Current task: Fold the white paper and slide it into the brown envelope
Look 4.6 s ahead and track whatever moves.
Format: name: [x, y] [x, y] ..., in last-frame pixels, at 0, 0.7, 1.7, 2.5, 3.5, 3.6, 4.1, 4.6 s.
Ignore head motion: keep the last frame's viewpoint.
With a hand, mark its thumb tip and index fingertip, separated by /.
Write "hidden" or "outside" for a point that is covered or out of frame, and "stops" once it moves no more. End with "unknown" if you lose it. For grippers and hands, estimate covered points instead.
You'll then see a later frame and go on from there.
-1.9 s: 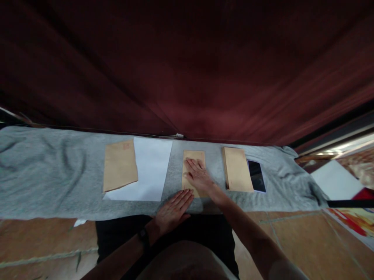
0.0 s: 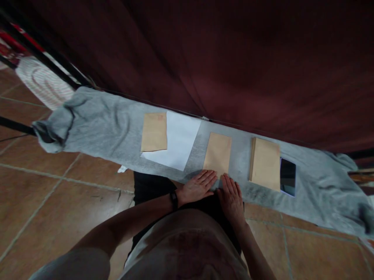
brown envelope: [217, 155] [217, 154] [211, 153] [270, 159] [270, 164] stops
left hand: [213, 194]/[218, 178] [210, 191]/[215, 177] [216, 175]/[213, 171] [216, 174]/[212, 174] [214, 177]/[211, 178] stops
right hand: [219, 191]/[221, 177] [226, 176]/[227, 174] [229, 174]/[225, 176] [278, 178]/[276, 181] [271, 188]/[266, 192] [265, 186]/[259, 189] [261, 180]/[256, 183] unknown

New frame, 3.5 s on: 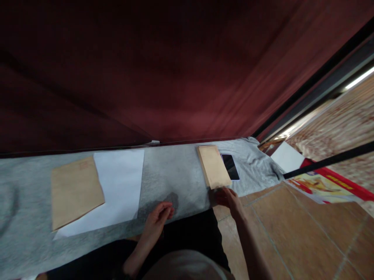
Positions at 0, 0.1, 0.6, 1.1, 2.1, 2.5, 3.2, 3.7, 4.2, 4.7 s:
white paper sheet: [110, 191] [110, 191] [110, 191] [110, 191] [109, 189] [107, 189] [154, 189] [162, 179] stops
left hand: [172, 207]/[172, 207] [172, 208]/[172, 208] [173, 208]/[172, 208] [173, 209]/[173, 208] [140, 206]/[133, 196] [126, 204]/[130, 198] [178, 206]/[174, 199] [139, 207]/[139, 193] [143, 210]/[144, 195] [168, 185]/[166, 174]
right hand: [222, 186]/[222, 190] [217, 187]/[216, 191] [214, 183]/[212, 187] unknown

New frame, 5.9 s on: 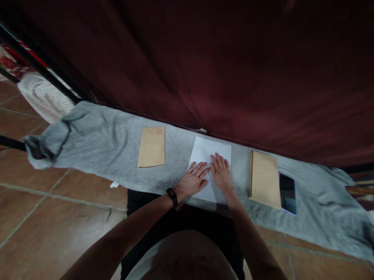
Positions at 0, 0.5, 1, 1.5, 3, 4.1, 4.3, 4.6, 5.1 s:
right hand: [211, 166]/[211, 157] [217, 156]/[220, 148] [211, 150]/[213, 143] [209, 176]/[210, 166] [212, 182]/[214, 171] [216, 186]/[219, 175] stops

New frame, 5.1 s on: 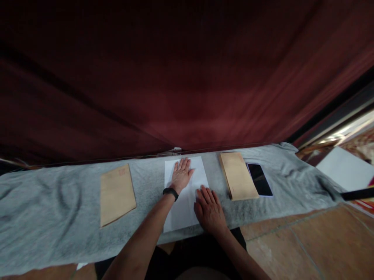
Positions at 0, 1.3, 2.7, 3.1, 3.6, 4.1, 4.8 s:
white paper sheet: [186, 191] [186, 191] [183, 204] [185, 201] [184, 197] [184, 191] [185, 185]
left hand: [193, 170]/[190, 161] [163, 238]/[174, 226] [153, 242]/[171, 228] [162, 237]/[173, 230] [164, 209]/[167, 207] [166, 195]/[163, 201] [167, 185]/[164, 188]
right hand: [198, 205]/[197, 192] [207, 224]/[203, 208] [209, 239]/[201, 228] [207, 235]/[197, 226] [204, 202]/[204, 205] [202, 189]/[205, 193] [202, 180]/[205, 180]

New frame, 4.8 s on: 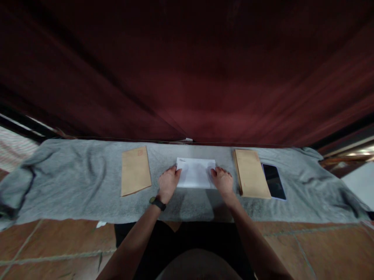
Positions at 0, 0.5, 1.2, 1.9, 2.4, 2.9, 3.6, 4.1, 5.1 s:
left hand: [179, 171]/[176, 173] [180, 167]/[176, 169] [181, 167]/[176, 168] [199, 173]/[197, 163] [195, 170]/[189, 160] [190, 171]/[189, 161] [186, 169]/[179, 159] [195, 173]/[188, 162] [189, 172]/[181, 162]
right hand: [213, 171]/[216, 172] [213, 167]/[216, 167] [197, 175]/[198, 165] [199, 178]/[197, 167] [208, 168]/[212, 159] [193, 172]/[196, 162] [203, 170]/[208, 160] [204, 170]/[208, 160] [200, 173]/[203, 163]

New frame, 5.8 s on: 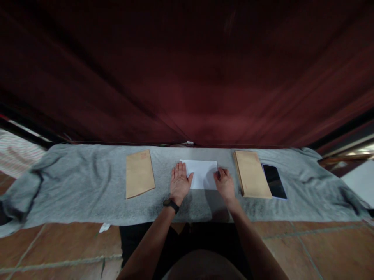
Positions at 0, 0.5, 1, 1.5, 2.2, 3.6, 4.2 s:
white paper sheet: [198, 175] [201, 172] [207, 176] [199, 187] [197, 186] stops
left hand: [191, 174]/[183, 164] [191, 173]/[187, 165] [201, 168]/[202, 168] unknown
right hand: [216, 174]/[218, 170] [217, 171]/[217, 175] [203, 192]/[197, 185] [222, 189]/[219, 180] [200, 192]/[197, 179] [200, 182]/[201, 172] [206, 184]/[209, 172]

